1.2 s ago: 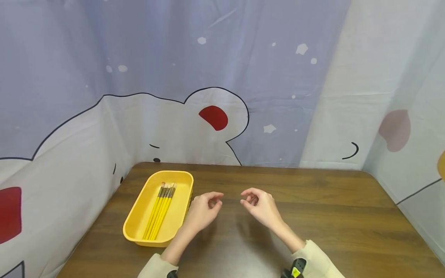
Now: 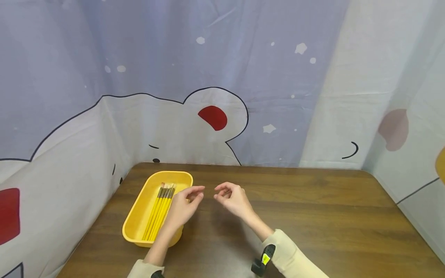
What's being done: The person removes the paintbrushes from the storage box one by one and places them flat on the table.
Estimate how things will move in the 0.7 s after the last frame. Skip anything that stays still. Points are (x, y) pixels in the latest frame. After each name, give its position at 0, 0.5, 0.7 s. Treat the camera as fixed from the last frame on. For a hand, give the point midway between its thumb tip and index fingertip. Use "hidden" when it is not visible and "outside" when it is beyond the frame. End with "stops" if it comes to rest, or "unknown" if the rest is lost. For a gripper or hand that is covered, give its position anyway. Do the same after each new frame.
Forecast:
left hand: (202, 191) (188, 191) (182, 190)
right hand: (213, 193) (204, 192) (199, 192)

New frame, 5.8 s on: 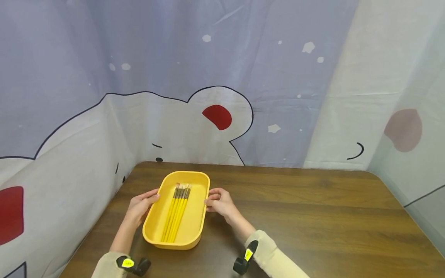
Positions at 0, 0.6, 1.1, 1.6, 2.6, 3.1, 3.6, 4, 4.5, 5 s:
yellow plastic storage box: (177, 210) (185, 211) (193, 211) (201, 212) (211, 212) stops
left hand: (159, 192) (167, 192) (173, 193) (180, 193) (189, 193) stops
right hand: (204, 196) (213, 197) (220, 198) (227, 198) (237, 198) (237, 198) (237, 198) (237, 195) (230, 192) (221, 190)

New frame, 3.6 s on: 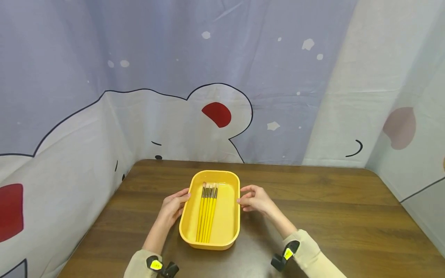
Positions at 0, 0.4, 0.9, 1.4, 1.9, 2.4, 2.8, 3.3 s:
right hand: (237, 195) (237, 193) (230, 189) (221, 187) (214, 187) (212, 188) stops

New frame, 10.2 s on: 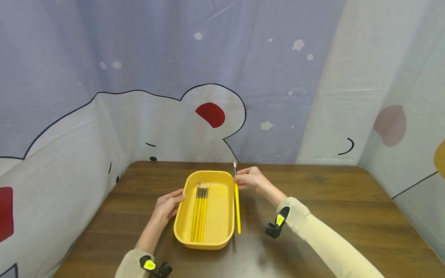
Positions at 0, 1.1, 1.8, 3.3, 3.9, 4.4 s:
yellow-handled paintbrush: (237, 198) (243, 206) (243, 211) (241, 215) stops
right hand: (233, 177) (239, 186) (239, 191) (238, 197) (237, 196) (237, 192)

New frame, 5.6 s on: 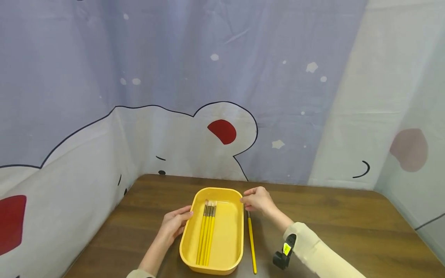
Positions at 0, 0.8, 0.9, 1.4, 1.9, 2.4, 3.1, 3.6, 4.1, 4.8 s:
right hand: (239, 197) (225, 195) (224, 195) (219, 197) (213, 201) (212, 202) (212, 205) (212, 209) (213, 212) (213, 213)

